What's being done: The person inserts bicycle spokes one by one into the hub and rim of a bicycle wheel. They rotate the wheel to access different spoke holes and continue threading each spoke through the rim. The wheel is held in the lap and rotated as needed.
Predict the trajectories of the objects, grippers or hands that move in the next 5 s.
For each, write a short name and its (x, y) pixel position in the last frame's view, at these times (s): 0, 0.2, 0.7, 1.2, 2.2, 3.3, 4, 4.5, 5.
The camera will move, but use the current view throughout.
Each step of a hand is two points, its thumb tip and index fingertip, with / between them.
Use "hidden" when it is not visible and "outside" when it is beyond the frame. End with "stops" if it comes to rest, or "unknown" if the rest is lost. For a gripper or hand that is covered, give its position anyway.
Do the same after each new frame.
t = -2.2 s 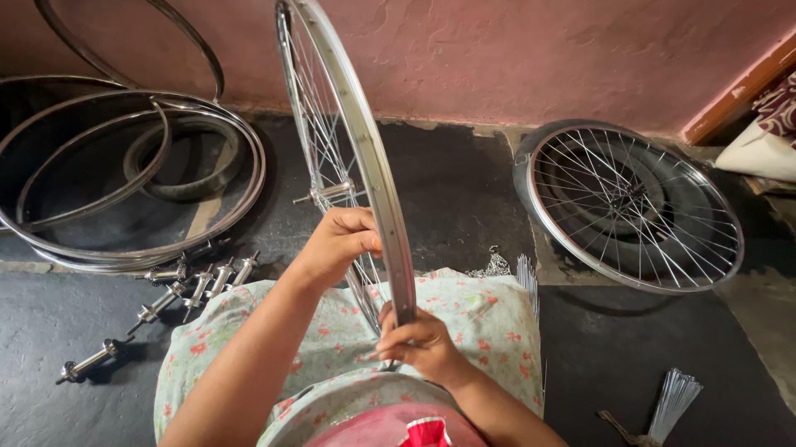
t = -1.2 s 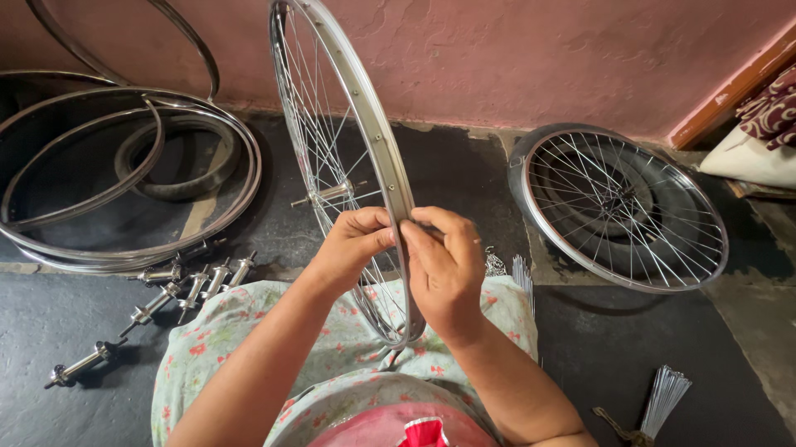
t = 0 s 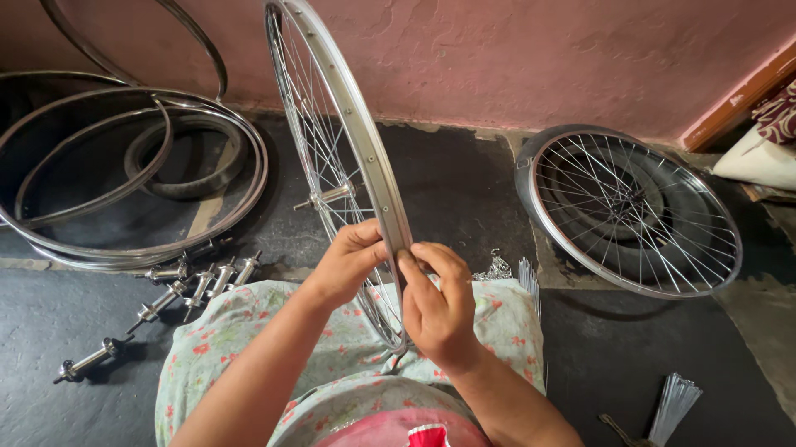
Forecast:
silver spoked bicycle wheel: (340, 185) (338, 186) (335, 189) (332, 189) (315, 177) (323, 172) (327, 181) (332, 169) (343, 171)
left hand: (392, 248)/(403, 249) (392, 247)/(403, 253) (378, 255)/(392, 260) (375, 260)/(388, 256) (247, 270)/(253, 221) (297, 317)/(266, 282) (305, 262)/(316, 230) (296, 270)/(312, 234) (303, 286)/(327, 242)
right hand: (413, 272)/(405, 256) (417, 294)/(426, 269) (410, 313)/(415, 281) (403, 314)/(408, 283) (354, 215)/(356, 193) (329, 194)/(326, 191) (436, 213)/(434, 202) (490, 279)/(496, 270) (494, 272)/(497, 267)

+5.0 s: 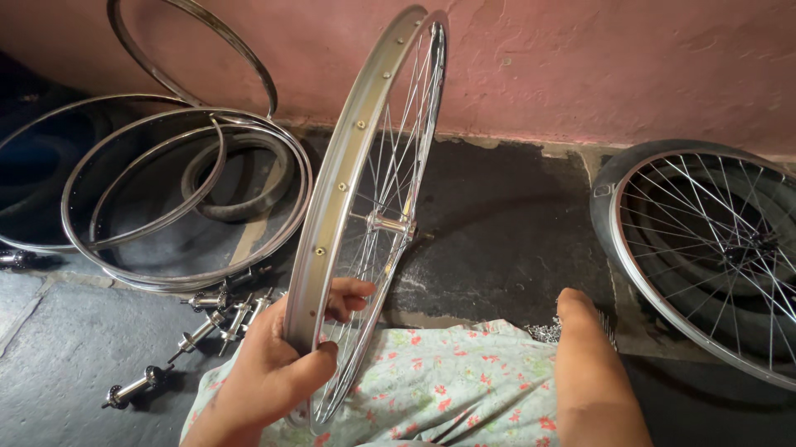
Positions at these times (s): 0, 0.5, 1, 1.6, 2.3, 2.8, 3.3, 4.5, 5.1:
silver spoked bicycle wheel: (377, 219) (379, 222) (395, 232) (404, 228) (375, 236) stops
left hand: (324, 355)/(354, 303) (391, 323)/(403, 291) (402, 331)/(437, 313) (453, 315)/(457, 311) (420, 322)/(434, 319) (425, 316)/(437, 309) (426, 318)/(440, 311) (422, 312)/(432, 314) (430, 314)/(441, 314)
right hand: (557, 310)/(560, 304) (499, 282)/(495, 276) (428, 432)/(424, 428) (419, 429)/(419, 425) (496, 352)/(498, 342) (441, 339)/(432, 334) (434, 345)/(432, 335) (445, 341)/(451, 340) (439, 339)/(444, 339)

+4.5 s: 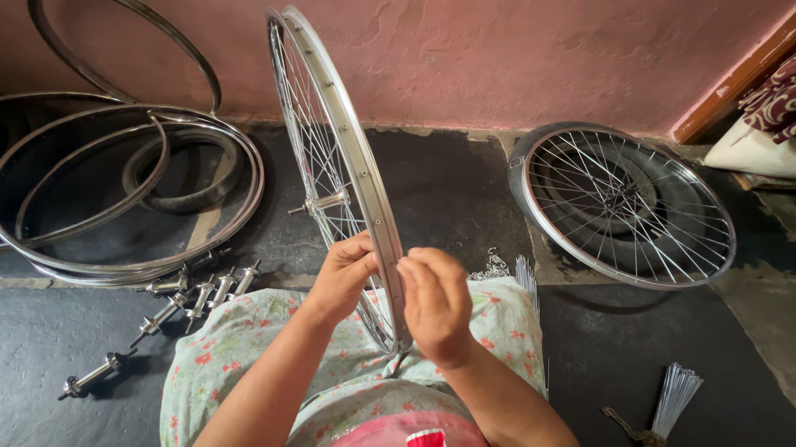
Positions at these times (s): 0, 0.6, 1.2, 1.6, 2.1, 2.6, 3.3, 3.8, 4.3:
silver spoked bicycle wheel: (336, 195) (336, 194) (335, 193) (335, 195) (332, 197) (334, 201) (323, 203) (288, 190) (306, 201)
left hand: (381, 256)/(390, 259) (388, 258)/(397, 258) (388, 258)/(396, 257) (384, 270)/(392, 265) (375, 286)/(383, 281) (372, 300)/(380, 299) (368, 295)/(368, 301) (274, 307)/(251, 270) (222, 348)/(219, 310)
right hand: (402, 264)/(407, 258) (398, 263)/(402, 257) (397, 271)/(394, 260) (398, 294)/(392, 275) (400, 302)/(400, 285) (357, 352)/(399, 306) (348, 353)/(398, 304) (318, 399)/(296, 368) (354, 255)/(351, 215)

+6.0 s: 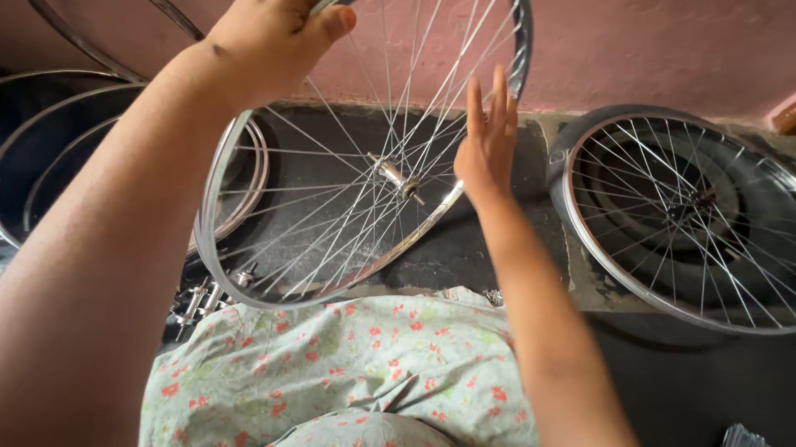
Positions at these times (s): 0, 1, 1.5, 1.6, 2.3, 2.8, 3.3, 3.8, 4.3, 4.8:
silver spoked bicycle wheel: (379, 161) (379, 161) (375, 168) (382, 169) (377, 168) (350, 152) (501, 131) (655, 219) (656, 222) (652, 214)
left hand: (352, 15)/(334, 19) (330, 31)/(328, 31) (353, 21)/outside (364, 28)/(346, 2) (344, 44)/(323, 9) (266, 63)/(252, 33) (340, 117)/(334, 94) (517, 218)/(498, 198) (476, 261)/(483, 247) (295, 289)/(292, 273)
right hand: (480, 124)/(477, 77) (346, 314)/(369, 256) (432, 117)/(453, 45) (426, 122)/(444, 41) (372, 313)/(395, 281) (366, 287)/(366, 288) (613, 285)/(614, 288) outside (782, 333)/(785, 342) (716, 323)/(755, 331)

